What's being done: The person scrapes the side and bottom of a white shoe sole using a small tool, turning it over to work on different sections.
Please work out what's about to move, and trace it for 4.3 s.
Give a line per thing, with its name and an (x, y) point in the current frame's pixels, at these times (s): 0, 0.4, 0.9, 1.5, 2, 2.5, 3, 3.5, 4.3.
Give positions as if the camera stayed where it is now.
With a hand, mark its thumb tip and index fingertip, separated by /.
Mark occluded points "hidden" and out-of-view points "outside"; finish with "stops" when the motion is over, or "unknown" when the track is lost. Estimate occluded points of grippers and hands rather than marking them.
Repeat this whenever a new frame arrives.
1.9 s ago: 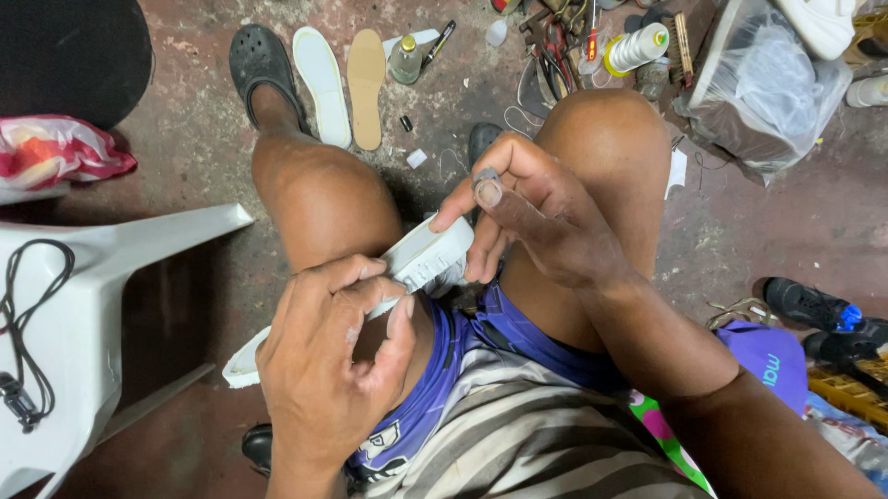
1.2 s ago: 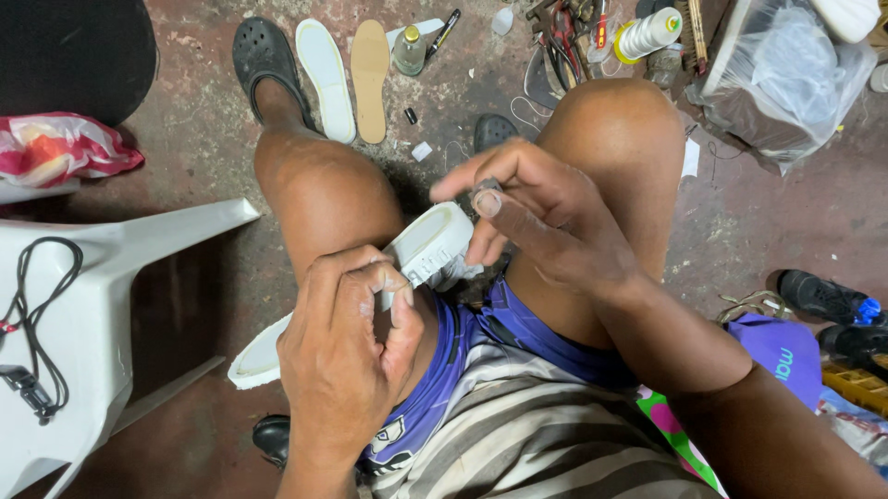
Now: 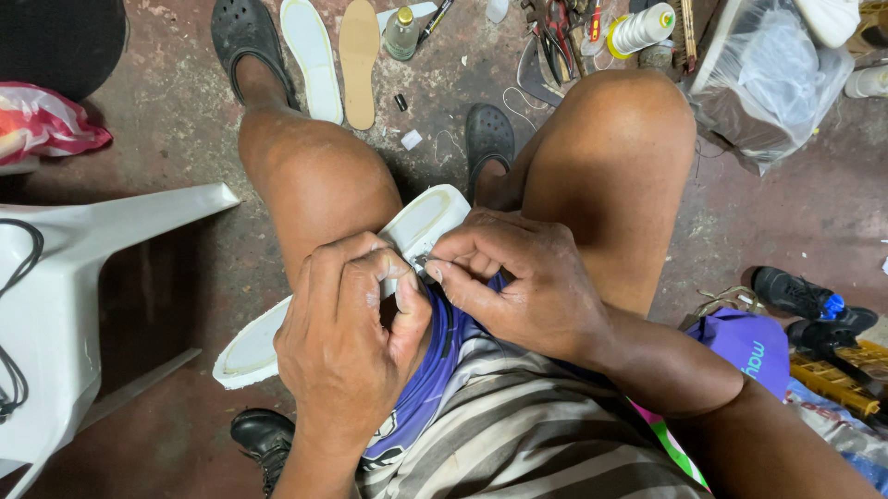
right hand: (433, 268)/(443, 254) (432, 271)/(442, 256) (437, 275)/(440, 257) (438, 271)/(437, 252) (442, 277)/(442, 256) (442, 270)/(443, 259) (438, 265)/(444, 262) (439, 289)/(435, 266) (425, 286)/(432, 273)

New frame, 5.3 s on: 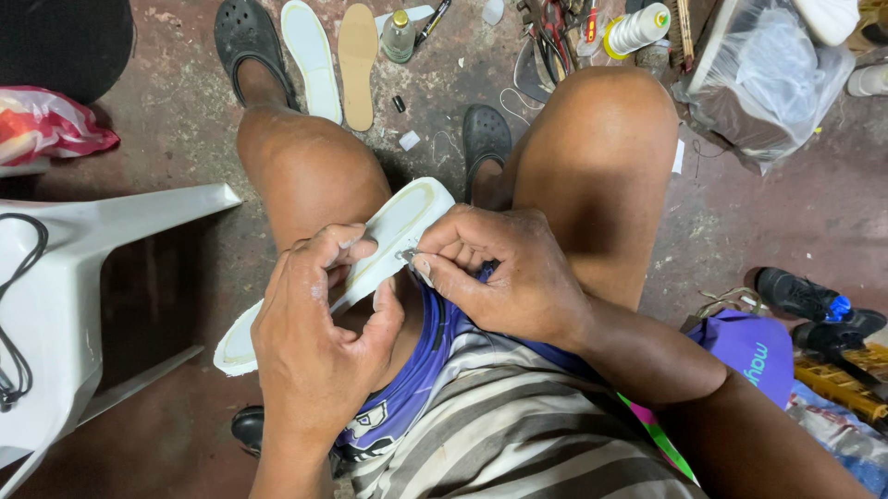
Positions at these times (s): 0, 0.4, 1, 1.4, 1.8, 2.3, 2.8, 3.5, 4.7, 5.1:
white shoe sole: (347, 277) (344, 279) (341, 278) (340, 277) (340, 276) (340, 276) (347, 270) (424, 305) (405, 329) (343, 327)
small metal blade: (411, 254) (410, 253) (410, 250) (410, 246) (409, 243) (407, 244) (405, 237) (460, 170) (408, 194) (454, 257)
left hand: (390, 281)/(351, 231) (389, 280)/(350, 227) (389, 278)/(351, 224) (389, 274)/(357, 226) (391, 274)/(358, 227) (390, 270)/(360, 224) (390, 269)/(353, 225) (440, 305)/(379, 291) (376, 258)/(410, 192) (367, 245)/(397, 166)
right hand: (422, 264)/(426, 254) (423, 262)/(426, 254) (422, 260)/(430, 257) (421, 254)/(429, 251) (421, 250)/(426, 247) (418, 251)/(426, 248) (423, 244)/(428, 241) (474, 171)/(480, 154) (421, 176)/(420, 165) (472, 256)/(481, 240)

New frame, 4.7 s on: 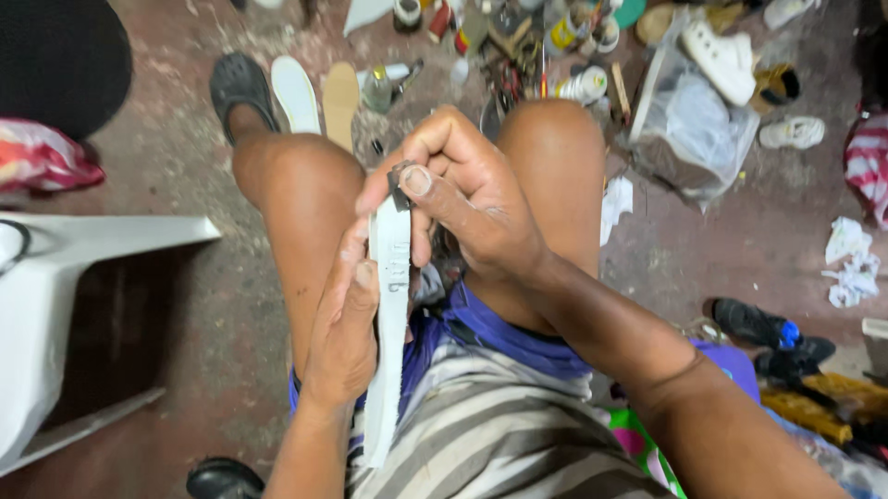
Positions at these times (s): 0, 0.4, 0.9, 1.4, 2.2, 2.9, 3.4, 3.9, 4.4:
white shoe sole: (390, 322) (332, 319) (324, 329) (324, 332) (331, 321) (325, 319) stops
small metal blade: (398, 190) (440, 237) (410, 260) (406, 259) (399, 258) (378, 259) (375, 263) (372, 262) (367, 256)
left hand: (364, 256)/(392, 206) (360, 236)/(384, 176) (359, 242)/(372, 184) (349, 241)/(385, 199) (346, 236)/(378, 186) (333, 239)/(358, 189) stops
right hand: (410, 172)/(408, 167) (456, 232)/(462, 223) (422, 266)/(430, 260) (418, 266)/(423, 256) (415, 265)/(420, 259) (390, 262)/(394, 250) (386, 265)/(394, 253) (388, 264)/(389, 253) (384, 260)/(385, 252)

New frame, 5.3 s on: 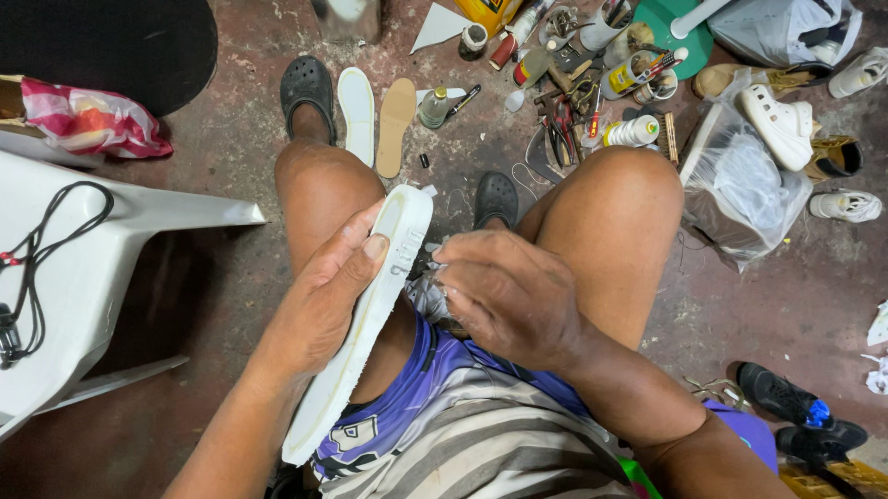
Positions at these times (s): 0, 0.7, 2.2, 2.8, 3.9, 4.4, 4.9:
small metal blade: (433, 261) (423, 283) (418, 283) (415, 285) (422, 288) (429, 275) (432, 279)
left hand: (376, 243)/(402, 208) (384, 246)/(410, 208) (383, 252)/(406, 207) (387, 254)/(407, 209) (393, 259)/(412, 213) stops
right hand: (447, 289)/(449, 271) (434, 297)/(437, 283) (434, 293)/(435, 281) (424, 298)/(431, 285) (437, 288)/(439, 281) (437, 290)/(442, 283) (436, 292)/(448, 292)

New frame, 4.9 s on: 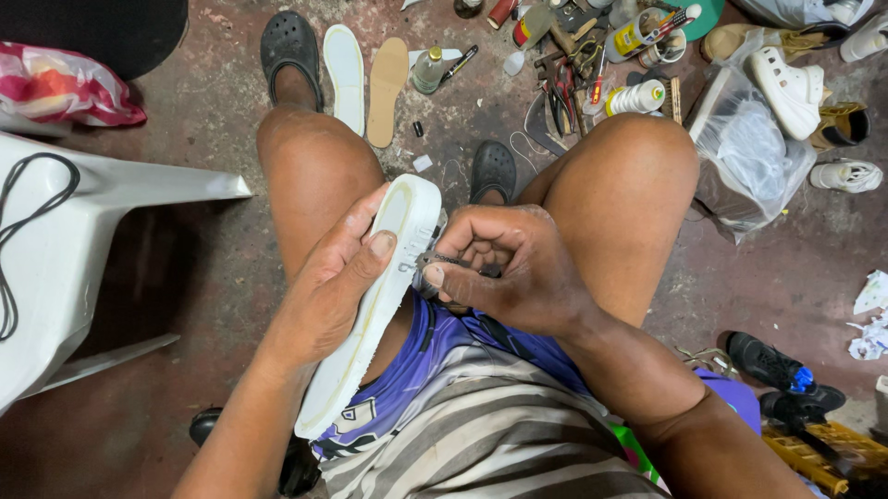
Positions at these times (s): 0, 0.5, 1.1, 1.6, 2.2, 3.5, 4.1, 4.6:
white shoe sole: (372, 308) (371, 308) (373, 311) (368, 311) (364, 309) (363, 309) (385, 298) (495, 260)
small metal blade: (429, 259) (429, 260) (428, 264) (429, 262) (420, 260) (422, 256) (474, 169) (523, 61)
left hand: (386, 240)/(408, 190) (386, 240)/(408, 190) (391, 247)/(410, 196) (395, 247)/(410, 201) (392, 243)/(406, 200) (394, 237)/(404, 195) (403, 222)/(429, 182) (484, 168)/(532, 164)
right hand: (433, 274)/(446, 273) (429, 275)/(444, 275) (431, 279)/(444, 279) (432, 278)/(440, 277) (427, 270)/(431, 270) (427, 272)/(435, 276) (496, 177)/(498, 172) (579, 36)/(558, 51)

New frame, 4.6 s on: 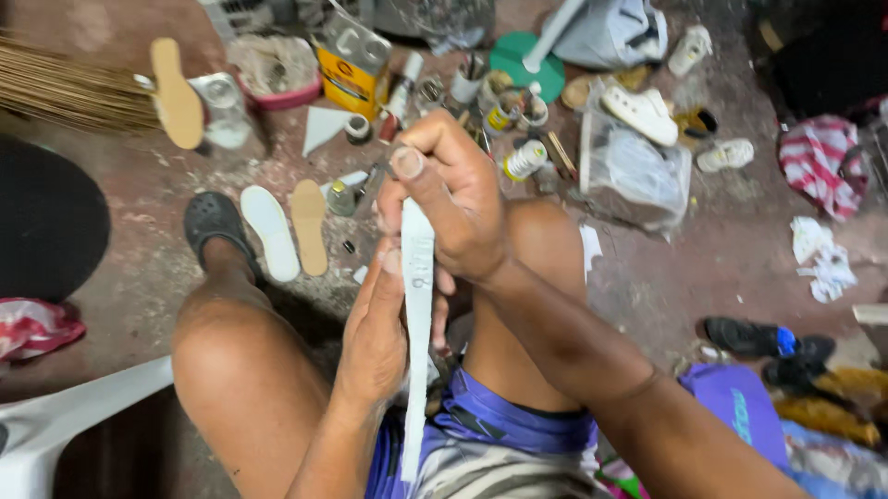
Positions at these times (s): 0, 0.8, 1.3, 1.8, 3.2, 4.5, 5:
white shoe sole: (418, 326) (411, 301) (419, 312) (406, 320) (330, 324) (289, 335) (289, 331)
small metal blade: (377, 180) (348, 191) (346, 188) (345, 185) (346, 220) (322, 308) (319, 306)
left hand: (387, 256)/(430, 237) (394, 296)/(378, 283) (396, 301)/(381, 294) (355, 292)/(356, 295) (327, 389)/(326, 288) (302, 373)/(284, 312) (299, 372)/(277, 314)
right hand: (407, 155)/(402, 165) (352, 201)/(361, 207) (338, 216)/(348, 220) (351, 191)/(360, 207) (354, 224)/(357, 225) (336, 310)/(339, 303) (330, 306)/(335, 301)

